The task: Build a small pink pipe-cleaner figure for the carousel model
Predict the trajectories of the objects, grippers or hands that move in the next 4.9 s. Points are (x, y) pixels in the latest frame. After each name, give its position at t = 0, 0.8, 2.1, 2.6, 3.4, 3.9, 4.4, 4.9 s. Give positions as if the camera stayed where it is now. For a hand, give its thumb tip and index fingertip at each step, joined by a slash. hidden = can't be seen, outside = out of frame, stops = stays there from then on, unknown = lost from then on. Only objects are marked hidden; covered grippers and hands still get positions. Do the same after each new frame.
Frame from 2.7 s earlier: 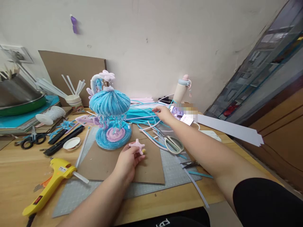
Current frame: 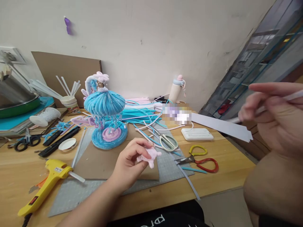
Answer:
small pink pipe-cleaner star figure: (151, 156) (150, 159) (143, 150) (140, 145) (145, 149) stops
long pale pink pipe cleaner: (267, 107) (164, 128) (166, 122) (152, 138) (151, 143) (151, 145) (151, 147) (150, 147)
left hand: (152, 159)/(150, 161) (145, 164)/(150, 160) (142, 142)/(142, 143) (138, 141)/(137, 141) (146, 144)/(143, 145) (147, 145)/(147, 145) (149, 145)/(148, 147) (147, 145)/(145, 146)
right hand: (270, 96)/(257, 88) (155, 163)/(153, 156) (171, 126)/(165, 122) (157, 140)/(151, 138) (155, 144)/(151, 143) (154, 145)/(150, 147) (154, 146)/(150, 148) (152, 148)/(150, 151)

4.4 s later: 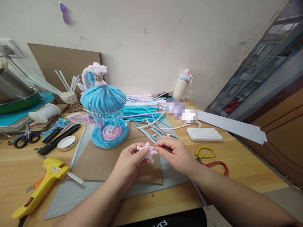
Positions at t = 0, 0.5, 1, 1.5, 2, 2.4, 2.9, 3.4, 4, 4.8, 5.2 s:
small pink pipe-cleaner star figure: (148, 153) (147, 151) (141, 149) (134, 145) (141, 158) (141, 158) (141, 151) (140, 151) (143, 153) stops
long pale pink pipe cleaner: (153, 148) (152, 149) (152, 152) (165, 153) (187, 183) (199, 190) (172, 192) (177, 189) (164, 96) (212, 115) (208, 123)
left hand: (151, 147)/(150, 149) (150, 147)/(147, 147) (147, 146)/(144, 148) (134, 138)/(134, 138) (144, 148)/(147, 150) (149, 153)/(147, 156) (148, 148)/(148, 150) (149, 151)/(147, 152) (150, 157)/(150, 158) stops
right hand: (157, 148)/(153, 150) (156, 150)/(153, 153) (155, 157)/(149, 154) (164, 183)/(156, 183) (147, 156)/(144, 152) (151, 159)/(146, 160) (154, 156)/(147, 157) (153, 154)/(148, 156) (149, 157)/(150, 155) (151, 156)/(150, 155) (153, 158)/(152, 159)

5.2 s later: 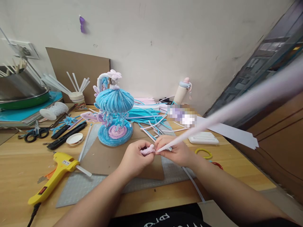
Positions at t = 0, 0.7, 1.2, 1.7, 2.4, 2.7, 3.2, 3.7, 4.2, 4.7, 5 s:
small pink pipe-cleaner star figure: (148, 151) (148, 151) (151, 152) (146, 148) (147, 145) stops
long pale pink pipe cleaner: (206, 124) (214, 158) (153, 123) (156, 134) (153, 143) (152, 141) (153, 143) (189, 151) (191, 155) (153, 143) (154, 144)
left hand: (153, 154)/(153, 153) (155, 154)/(154, 154) (155, 152)/(157, 153) (153, 150)/(153, 149) (148, 140)/(149, 141) (152, 143)/(148, 146) (153, 142)/(151, 144) (153, 142)/(150, 144) (150, 140)/(150, 139) stops
right hand: (157, 153)/(157, 154) (156, 150)/(156, 152) (154, 148)/(156, 147) (154, 145)/(159, 155) (152, 143)/(150, 148) (152, 143)/(155, 148) (155, 145)/(152, 148) (157, 143)/(154, 146) (154, 143)/(154, 144) (153, 144)/(156, 147) (152, 147)/(156, 150)

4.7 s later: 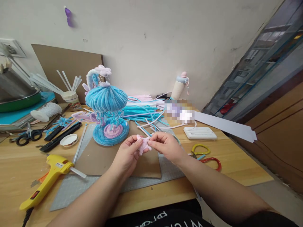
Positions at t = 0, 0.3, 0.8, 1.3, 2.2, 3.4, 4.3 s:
small pink pipe-cleaner star figure: (143, 145) (143, 145) (147, 158) (142, 151) (145, 149) (143, 146) (149, 152)
long pale pink pipe cleaner: (148, 141) (149, 143) (153, 154) (151, 149) (149, 143) (150, 141) (154, 154)
left hand: (145, 140)/(142, 139) (144, 139)/(143, 140) (153, 154)/(148, 153) (148, 144)/(145, 146) (149, 145)/(150, 150) (146, 145)/(146, 146) (151, 154)/(148, 152)
right hand: (148, 142)/(151, 146) (147, 146)/(152, 148) (156, 160)/(160, 158) (151, 151)/(152, 153) (152, 144)/(150, 147) (151, 144)/(151, 149) (152, 154)/(155, 157)

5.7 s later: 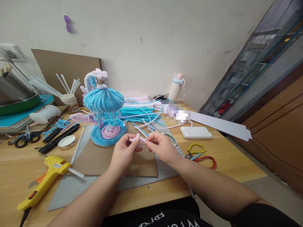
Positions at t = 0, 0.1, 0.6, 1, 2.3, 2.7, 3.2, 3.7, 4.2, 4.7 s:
small pink pipe-cleaner star figure: (138, 141) (138, 142) (141, 148) (144, 160) (141, 144) (144, 146) (145, 150) stops
long pale pink pipe cleaner: (144, 141) (143, 141) (148, 147) (172, 172) (151, 145) hidden hidden hidden hidden hidden
left hand: (140, 139)/(138, 139) (140, 138)/(138, 139) (143, 141)/(144, 145) (149, 157)/(148, 159) (141, 140)/(143, 141) (144, 149)/(142, 143) (144, 152)/(148, 149) (145, 155)/(148, 153) stops
right hand: (144, 142)/(147, 143) (143, 142)/(146, 144) (147, 150)/(149, 152) (152, 166)/(153, 168) (147, 147)/(142, 140) (155, 151)/(150, 151) (153, 152)/(150, 150) (156, 155)/(151, 154) stops

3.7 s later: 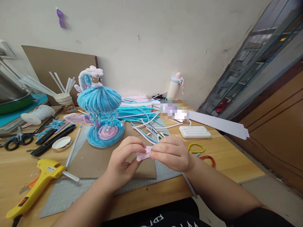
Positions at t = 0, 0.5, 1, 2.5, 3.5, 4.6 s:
small pink pipe-cleaner star figure: (144, 154) (145, 154) (145, 154) (146, 152) (141, 145) (141, 155)
left hand: (143, 157)/(147, 155) (141, 155)/(148, 157) (142, 155)/(149, 157) (143, 153)/(146, 152) (142, 148)/(141, 148) (147, 157)/(146, 160)
right hand: (155, 157)/(149, 156) (154, 157)/(148, 156) (153, 156)/(148, 155) (153, 153)/(150, 151) (148, 144)/(150, 149) (150, 154)/(149, 155)

